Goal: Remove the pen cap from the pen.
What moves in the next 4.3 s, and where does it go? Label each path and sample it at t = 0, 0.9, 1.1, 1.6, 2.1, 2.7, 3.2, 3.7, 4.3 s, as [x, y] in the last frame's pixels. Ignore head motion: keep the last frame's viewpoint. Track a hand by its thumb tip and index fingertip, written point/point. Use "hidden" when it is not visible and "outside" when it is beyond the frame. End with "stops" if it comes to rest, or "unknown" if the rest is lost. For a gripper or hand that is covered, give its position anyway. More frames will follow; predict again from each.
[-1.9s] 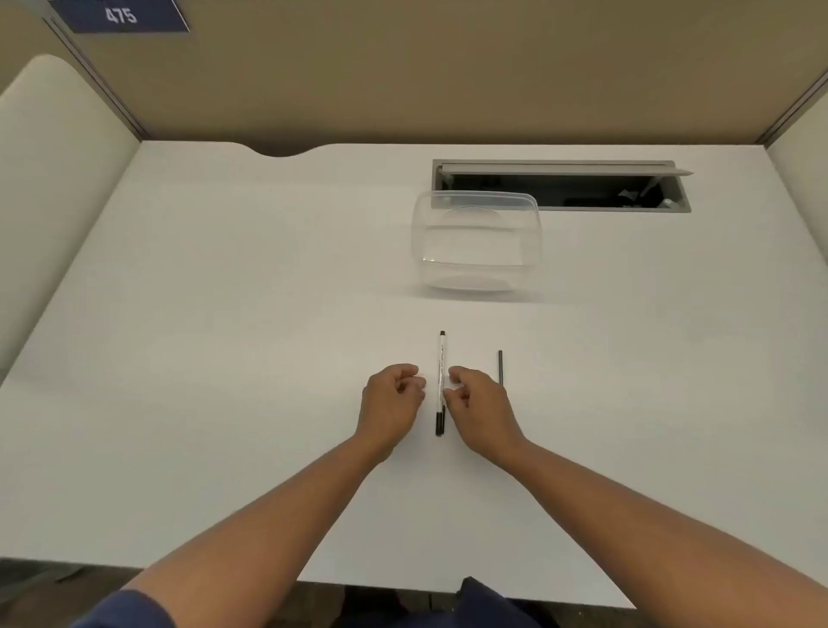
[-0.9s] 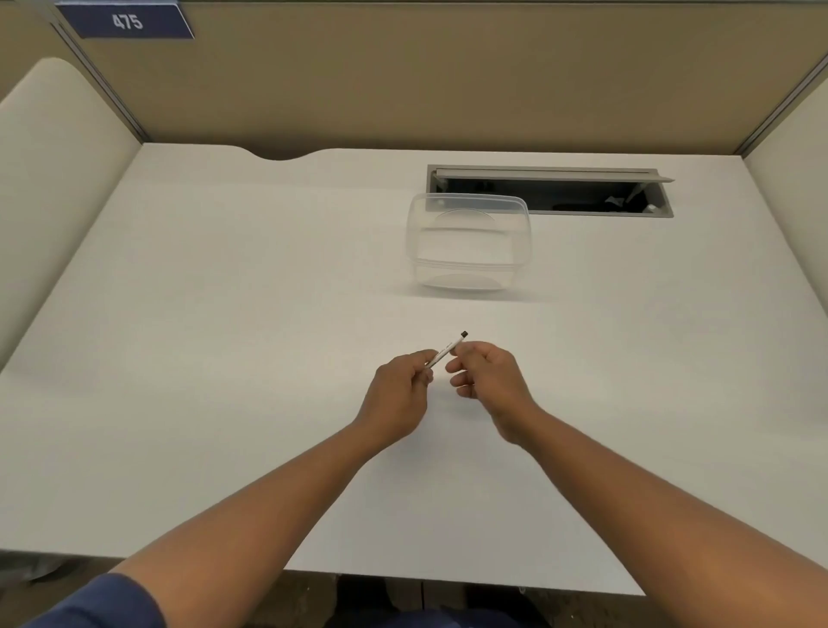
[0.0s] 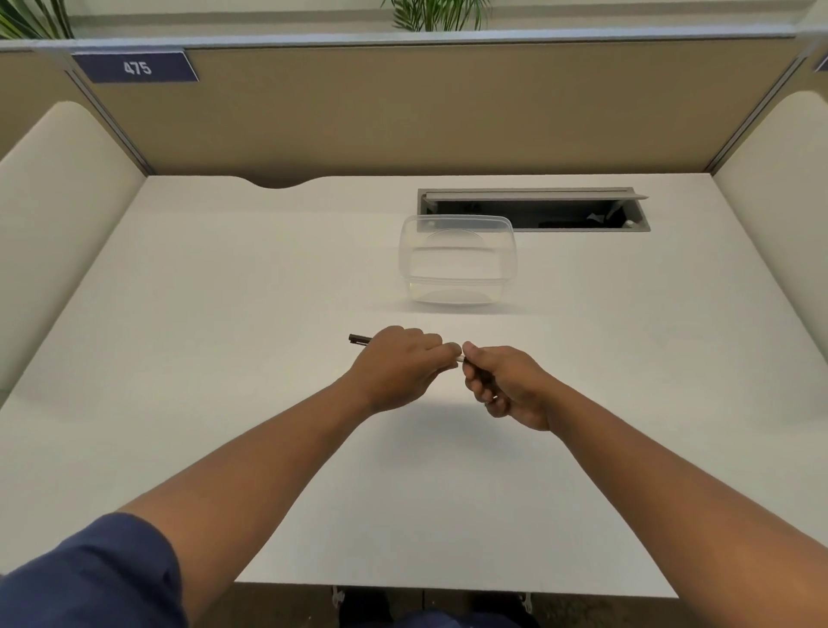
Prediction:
white pen with black cap: [406, 350] [410, 341] [411, 343] [407, 344] [407, 358] [406, 357] [405, 353] [408, 357] [414, 366]
left hand: [450, 355]/[448, 351] [448, 355]/[456, 351] [450, 356]/[455, 356] [448, 356]/[449, 358] [452, 367]/[448, 373] [451, 364]/[449, 373] [452, 362]/[446, 369] [457, 363]/[451, 373] [469, 367]/[466, 379]
right hand: [463, 345]/[470, 377] [464, 357]/[476, 389] [465, 357]/[481, 389] [464, 361]/[465, 385] [471, 372]/[486, 390] [467, 368]/[473, 395] [466, 360]/[462, 391] [471, 356]/[468, 389] [475, 367]/[478, 382]

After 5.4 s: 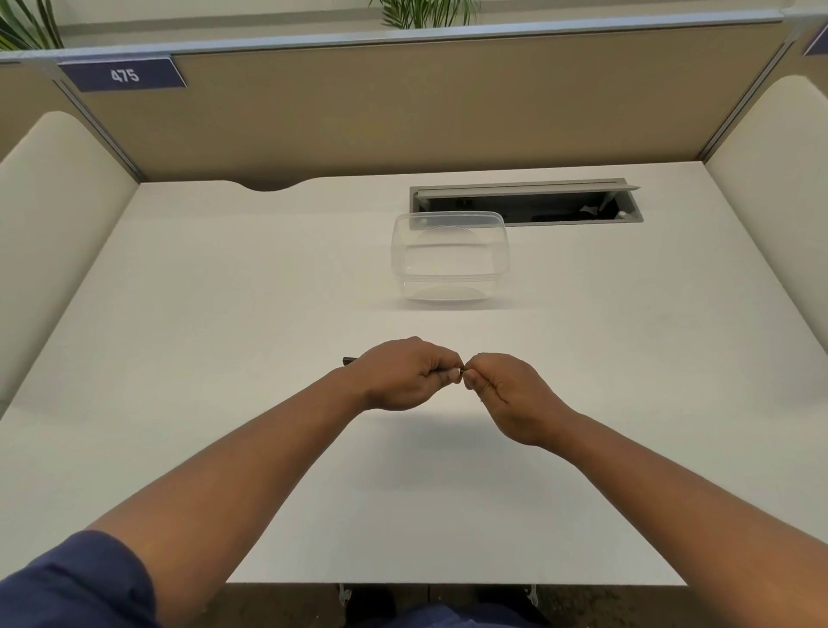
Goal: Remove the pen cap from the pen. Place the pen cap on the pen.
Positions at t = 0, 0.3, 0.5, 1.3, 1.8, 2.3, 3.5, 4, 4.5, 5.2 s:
white pen with black cap: [402, 366] [402, 367] [400, 368] [404, 366] [405, 370] [403, 371] [408, 378] [408, 379] [410, 376] [419, 370]
short black pen end plug: [464, 370] [463, 371] [462, 372] [471, 375] [508, 371] [511, 371] [510, 372] [510, 372] hidden hidden
left hand: [453, 367]/[452, 383] [452, 367]/[450, 380] [448, 368]/[449, 378] [452, 371]/[450, 379] [443, 377]/[452, 379] [434, 379]/[452, 375] [438, 385]/[456, 381] [438, 386]/[457, 381] [441, 383]/[458, 377] [432, 374]/[442, 363]
right hand: [469, 371]/[470, 392] [465, 361]/[464, 392] [463, 371]/[466, 386] [478, 380]/[475, 383] [516, 382]/[516, 387] [514, 386]/[518, 388] [511, 387]/[516, 389] [511, 387]/[517, 391] [495, 366]/[495, 371] [459, 378]/[464, 379]

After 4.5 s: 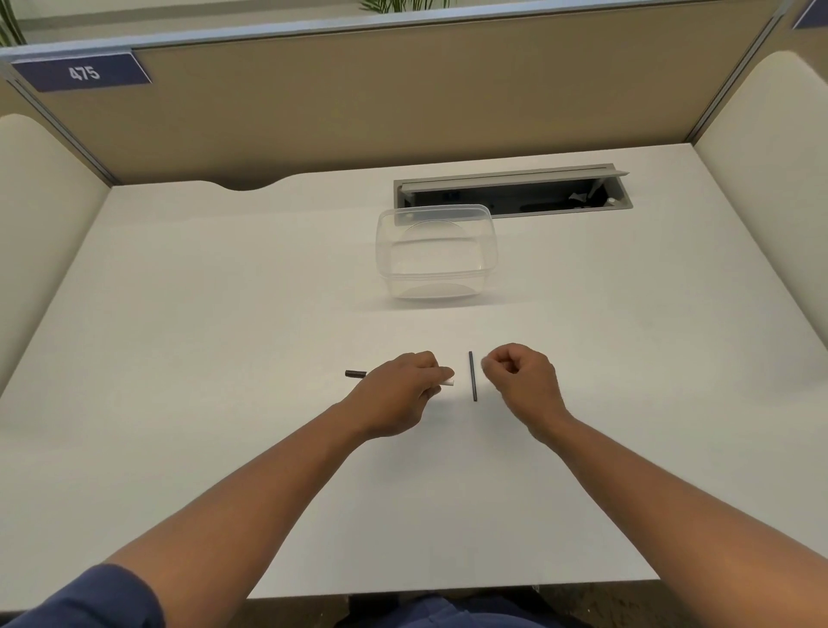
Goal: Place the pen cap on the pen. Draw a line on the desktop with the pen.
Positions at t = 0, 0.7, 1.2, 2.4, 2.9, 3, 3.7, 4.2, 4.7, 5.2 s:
white pen with black cap: [400, 378] [409, 372] [422, 370] [465, 334] [459, 337] [455, 352] [464, 356] [455, 342] [441, 345] [415, 344]
left hand: [432, 384]/[449, 377] [423, 376]/[433, 364] [404, 365]/[412, 368] [399, 370]/[397, 345] [398, 365]/[397, 337] [398, 367]/[397, 337] [400, 367]/[397, 338] [403, 366]/[398, 342] [443, 375]/[443, 372] [438, 370]/[435, 364]
right hand: [487, 364]/[487, 369] [451, 379]/[456, 380] [447, 381]/[450, 381] [455, 349]/[452, 342] [452, 349]/[450, 345] [451, 359]/[450, 357] [457, 367]/[458, 363] [450, 353]/[450, 350] [436, 360]/[436, 354] [453, 392]/[440, 375]

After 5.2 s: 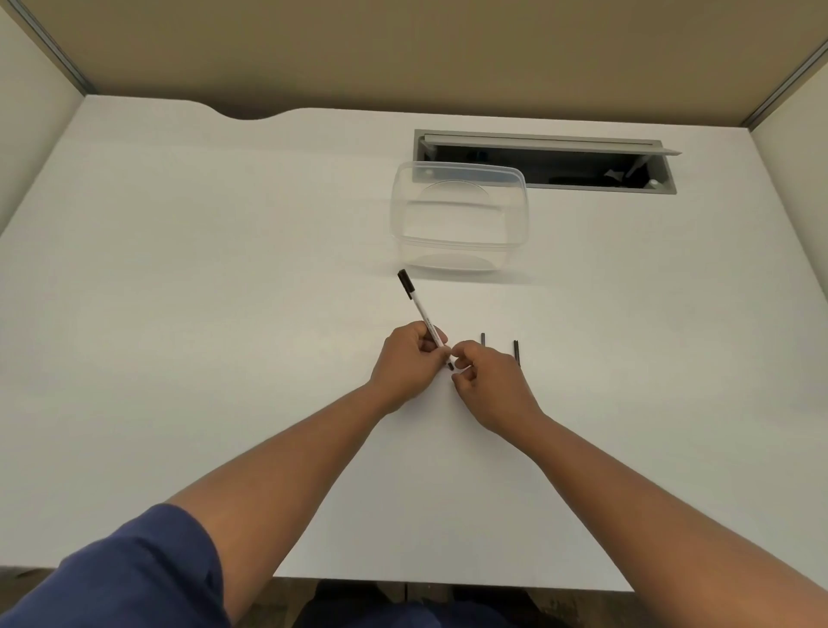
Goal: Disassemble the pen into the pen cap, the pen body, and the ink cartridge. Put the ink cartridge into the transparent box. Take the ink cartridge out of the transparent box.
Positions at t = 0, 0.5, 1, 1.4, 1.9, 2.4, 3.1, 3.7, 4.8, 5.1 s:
white pen with black cap: [426, 319] [410, 332] [410, 349] [407, 354] [396, 348] [379, 335] [394, 316] [402, 310] [395, 313] [396, 331]
thin dark ink cartridge: [452, 366] [457, 368] [462, 369] [467, 370] [465, 364] [467, 342] [457, 225] [449, 236] [455, 240] [455, 240]
left hand: [447, 350]/[444, 343] [444, 361]/[435, 352] [436, 354]/[407, 371] [427, 365]/[435, 352] [412, 351]/[427, 353] [400, 334]/[412, 335] [409, 314]/[424, 313] [415, 309]/[431, 307] [414, 311]/[428, 310] [415, 331]/[431, 328]
right hand: [461, 377]/[449, 356] [448, 372]/[450, 363] [462, 369]/[456, 375] [463, 366]/[455, 373] [458, 368]/[450, 364] [479, 340]/[476, 352] [472, 220]/[464, 231] [466, 231]/[454, 238] [473, 249]/[462, 254] [473, 320]/[461, 313]

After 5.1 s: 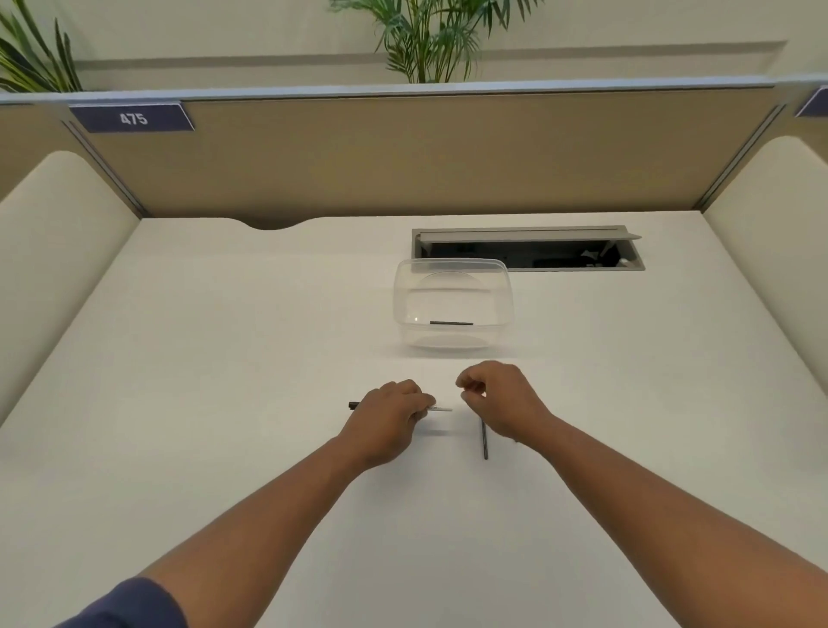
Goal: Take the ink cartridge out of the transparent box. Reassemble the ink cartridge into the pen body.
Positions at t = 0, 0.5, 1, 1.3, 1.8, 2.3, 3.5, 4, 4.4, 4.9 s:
white pen with black cap: [401, 408] [413, 436] [415, 442] [413, 443] [416, 433] [410, 419] [416, 422] [423, 411] stops
thin dark ink cartridge: [484, 436] [484, 432] [484, 429] [473, 437] [466, 428] [461, 423] [471, 412] hidden hidden hidden
left hand: [418, 408]/[432, 404] [430, 434]/[442, 430] [427, 438]/[437, 439] [422, 440]/[433, 438] [421, 433]/[432, 429] [415, 418]/[427, 414] [424, 420]/[438, 416] [429, 412]/[436, 412] stops
right hand: [469, 394]/[459, 388] [467, 444]/[465, 438] [482, 439]/[495, 449] [486, 450]/[489, 454] [471, 441]/[476, 451] [468, 440]/[473, 445] [470, 417]/[469, 410] [464, 420]/[468, 395] [510, 418]/[518, 408] [513, 436]/[527, 443]

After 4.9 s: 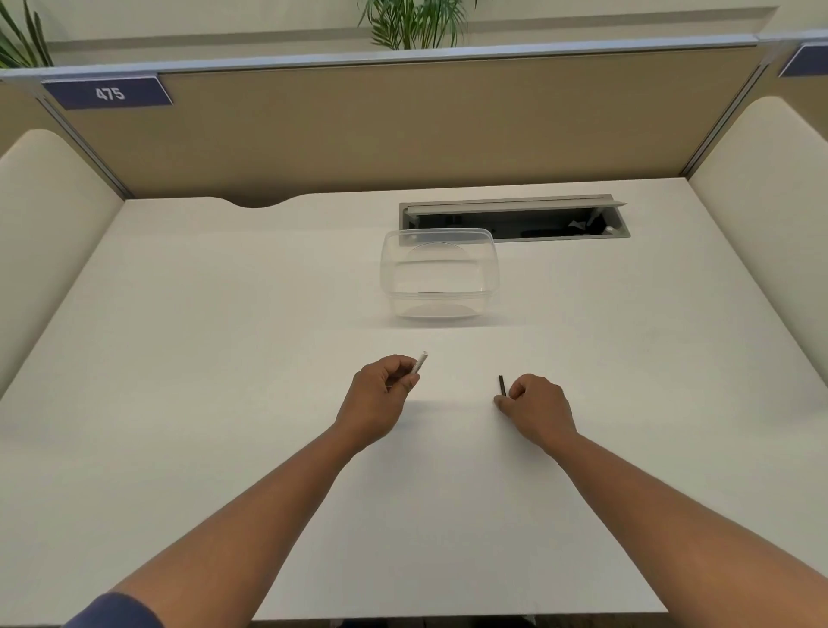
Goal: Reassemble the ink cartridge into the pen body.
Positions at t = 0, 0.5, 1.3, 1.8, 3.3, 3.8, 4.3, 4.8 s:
white pen with black cap: [410, 375] [408, 380] [404, 386] [405, 385] [405, 399] [404, 404] [402, 404] [395, 399]
short black pen end plug: [502, 387] [479, 379] [446, 370] [450, 374] hidden hidden hidden [449, 394]
left hand: [414, 374]/[420, 374] [415, 380]/[422, 380] [406, 384]/[421, 373] [407, 385]/[422, 375] [432, 390]/[437, 393] [428, 394]/[432, 407] [428, 389]/[431, 414] [428, 390]/[418, 406]
right hand: [501, 399]/[514, 405] [486, 394]/[489, 396] [459, 378]/[458, 377] [463, 380]/[462, 381] [459, 383]/[458, 397] [454, 386]/[452, 402] [455, 393]/[457, 384] [453, 386]/[462, 363]

